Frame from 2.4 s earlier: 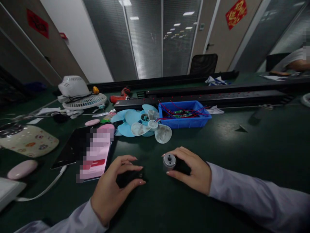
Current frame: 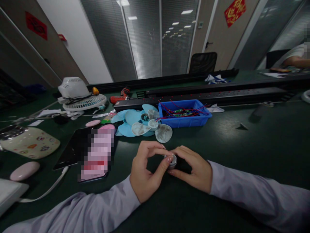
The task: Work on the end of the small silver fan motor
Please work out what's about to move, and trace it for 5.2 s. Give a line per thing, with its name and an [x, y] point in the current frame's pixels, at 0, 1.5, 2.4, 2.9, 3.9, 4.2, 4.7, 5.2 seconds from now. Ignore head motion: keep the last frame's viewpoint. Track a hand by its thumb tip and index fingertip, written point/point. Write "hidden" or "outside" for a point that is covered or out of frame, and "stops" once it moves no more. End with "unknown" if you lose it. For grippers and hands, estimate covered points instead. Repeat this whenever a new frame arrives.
left hand: [168, 159]/[163, 148] [171, 157]/[162, 144] [173, 159]/[164, 141] [173, 158]/[165, 142] [172, 164]/[171, 146] [171, 159]/[164, 143] [167, 152]/[158, 141] [138, 184]/[132, 166]

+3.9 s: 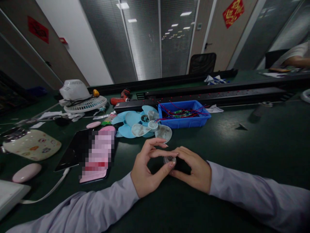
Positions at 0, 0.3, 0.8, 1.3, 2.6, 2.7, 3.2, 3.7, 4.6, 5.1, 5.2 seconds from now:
left hand: [172, 165]/[170, 147] [171, 160]/[163, 144] [167, 153]/[157, 142] [138, 184]/[132, 168] [165, 161]/[169, 152] [163, 160]/[168, 152] [163, 159]/[168, 153] [159, 158]/[166, 151] [169, 159]/[167, 153] [150, 161]/[140, 152] [145, 168]/[138, 161]

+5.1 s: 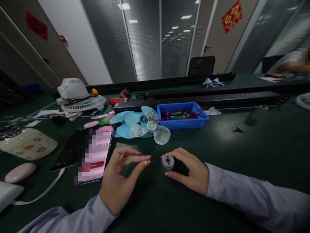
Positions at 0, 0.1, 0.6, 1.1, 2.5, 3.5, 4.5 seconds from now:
tiny metal ring: hidden hidden hidden [169, 159] hidden hidden [151, 169]
left hand: [148, 162]/[138, 153] [143, 169]/[136, 162] [142, 175]/[137, 160] [165, 161]/[161, 154] [166, 166]/[167, 153] [156, 154]/[145, 151] [147, 172]/[140, 160]

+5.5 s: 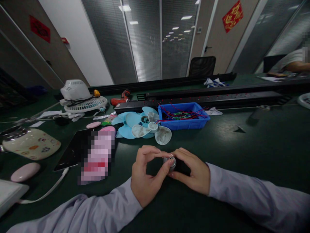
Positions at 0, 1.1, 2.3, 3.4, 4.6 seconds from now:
left hand: [167, 163]/[161, 153] [170, 167]/[162, 145] [163, 155]/[157, 147] [163, 164]/[160, 157] [162, 161]/[171, 152]

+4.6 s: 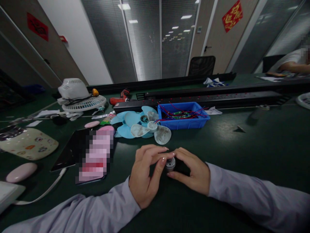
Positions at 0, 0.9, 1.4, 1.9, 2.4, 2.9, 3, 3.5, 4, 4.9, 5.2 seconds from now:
left hand: [161, 161]/[171, 151] [166, 160]/[164, 154] [143, 168]/[137, 161] [143, 182]/[146, 175] [167, 157]/[170, 157] [165, 158]/[173, 154] [163, 157]/[172, 151] [169, 165]/[171, 156] [170, 166]/[166, 154] [146, 164]/[151, 160] [144, 186]/[149, 177]

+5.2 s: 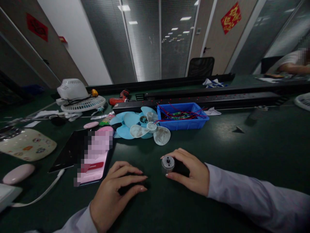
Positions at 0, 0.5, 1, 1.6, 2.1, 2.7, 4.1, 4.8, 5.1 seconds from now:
small silver fan motor: [168, 164] [168, 165] [167, 172] outside outside outside outside [171, 184] [166, 180]
left hand: [143, 187]/[148, 178] [148, 169]/[149, 162] [162, 170]/[155, 164] outside unknown
right hand: [167, 176]/[164, 161] [166, 176]/[163, 162] [166, 190]/[164, 168] outside outside outside outside/[171, 215] [162, 195]/[163, 186] [164, 185]/[161, 174]

